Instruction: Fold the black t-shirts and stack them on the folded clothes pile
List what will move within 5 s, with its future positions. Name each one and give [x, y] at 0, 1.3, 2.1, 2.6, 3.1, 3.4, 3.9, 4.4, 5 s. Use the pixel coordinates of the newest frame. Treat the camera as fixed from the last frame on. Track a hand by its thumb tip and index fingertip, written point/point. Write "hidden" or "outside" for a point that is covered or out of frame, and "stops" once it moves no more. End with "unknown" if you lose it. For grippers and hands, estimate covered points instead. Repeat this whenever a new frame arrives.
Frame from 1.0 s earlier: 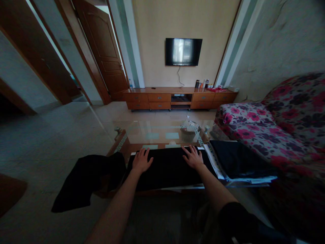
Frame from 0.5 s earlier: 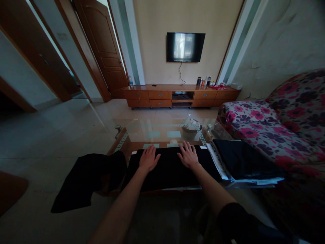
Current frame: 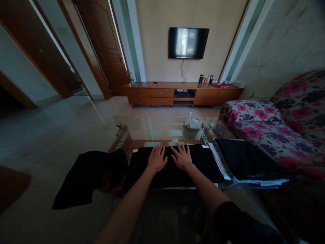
left hand: [167, 158]/[165, 148] [156, 155]/[148, 146] [170, 164]/[171, 153] [173, 169]/[175, 158] [173, 173]/[174, 171] [173, 176]/[174, 176] [174, 171]/[174, 171] [158, 159]/[157, 150] [141, 156]/[134, 155]
right hand: [172, 156]/[172, 147] [189, 150]/[191, 144] [179, 160]/[180, 150] [175, 162]/[175, 153] [178, 158]/[176, 152] unknown

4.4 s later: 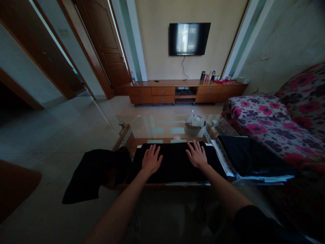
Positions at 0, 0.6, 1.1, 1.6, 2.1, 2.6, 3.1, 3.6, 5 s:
black t-shirt with white tag: [175, 162] [173, 163] [173, 162] [184, 163] [182, 154] [176, 160] [176, 160] [176, 162] [177, 163]
left hand: [161, 157]/[159, 148] [144, 154]/[137, 153] [143, 154]/[143, 153] [164, 144]/[171, 148] [184, 160]/[191, 158] [180, 165]/[183, 160] [180, 170]/[178, 167] [175, 174]/[174, 175] [173, 167]/[172, 155]
right hand: [188, 151]/[189, 143] [197, 150]/[201, 143] [196, 150]/[199, 142] unknown

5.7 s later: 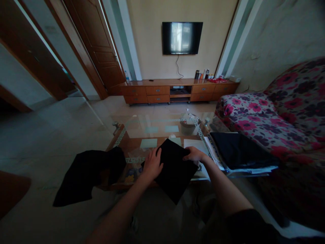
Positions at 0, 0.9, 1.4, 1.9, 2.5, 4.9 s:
black t-shirt with white tag: [173, 168] [169, 189] [170, 168] [161, 139] [173, 147] [243, 149]
left hand: [163, 163]/[163, 150] [170, 171]/[170, 149] [163, 150]/[166, 150] [151, 138]/[155, 133] [176, 152]/[177, 153] [109, 165]/[104, 163]
right hand: [184, 160]/[184, 155] [175, 170]/[171, 154] [187, 139]/[188, 138] [174, 169]/[167, 153] [175, 146]/[173, 152] [196, 146]/[198, 140]

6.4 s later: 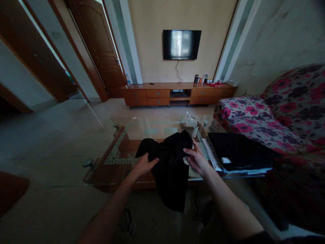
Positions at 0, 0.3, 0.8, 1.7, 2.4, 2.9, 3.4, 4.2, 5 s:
black t-shirt with chest logo: [169, 165] [167, 169] [165, 173] [162, 176] [159, 230] hidden hidden hidden [161, 148]
left hand: [158, 158]/[155, 157] [161, 159]/[164, 144] [162, 169]/[177, 156] [157, 158]/[163, 152] [137, 149]/[136, 143] [77, 138]/[84, 135] outside/[28, 132] [32, 116]/[47, 113] [132, 121]/[130, 123]
right hand: [185, 151]/[190, 140] [178, 158]/[177, 146] [171, 171]/[172, 160] [177, 198]/[172, 179] [203, 160]/[198, 154] [254, 123]/[242, 123] [294, 114]/[286, 111] [248, 109]/[245, 112] [193, 121]/[195, 121]

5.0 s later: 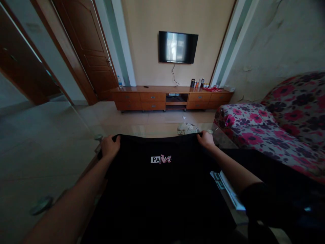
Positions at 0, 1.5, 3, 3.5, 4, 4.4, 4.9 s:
black t-shirt with chest logo: [161, 186] [161, 187] [158, 196] [158, 197] [158, 197] [158, 194] [158, 194]
left hand: [120, 135]/[117, 137] [138, 153]/[135, 151] [91, 188]/[88, 194] [93, 190]/[92, 187] [102, 189]/[107, 167] [115, 198]/[124, 177] [124, 195]/[123, 179]
right hand: [199, 134]/[201, 134] [181, 149]/[182, 145] [186, 193]/[189, 176] [187, 194]/[189, 177] unknown

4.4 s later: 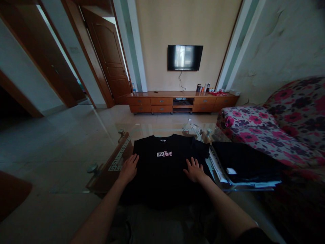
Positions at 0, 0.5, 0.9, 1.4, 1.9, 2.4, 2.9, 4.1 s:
left hand: [135, 167]/[141, 156] [141, 166]/[140, 158] [130, 166]/[126, 161] [134, 160]/[134, 161] [134, 156]/[134, 157] [142, 158]/[141, 151] [143, 162]/[140, 153] [142, 162]/[140, 153]

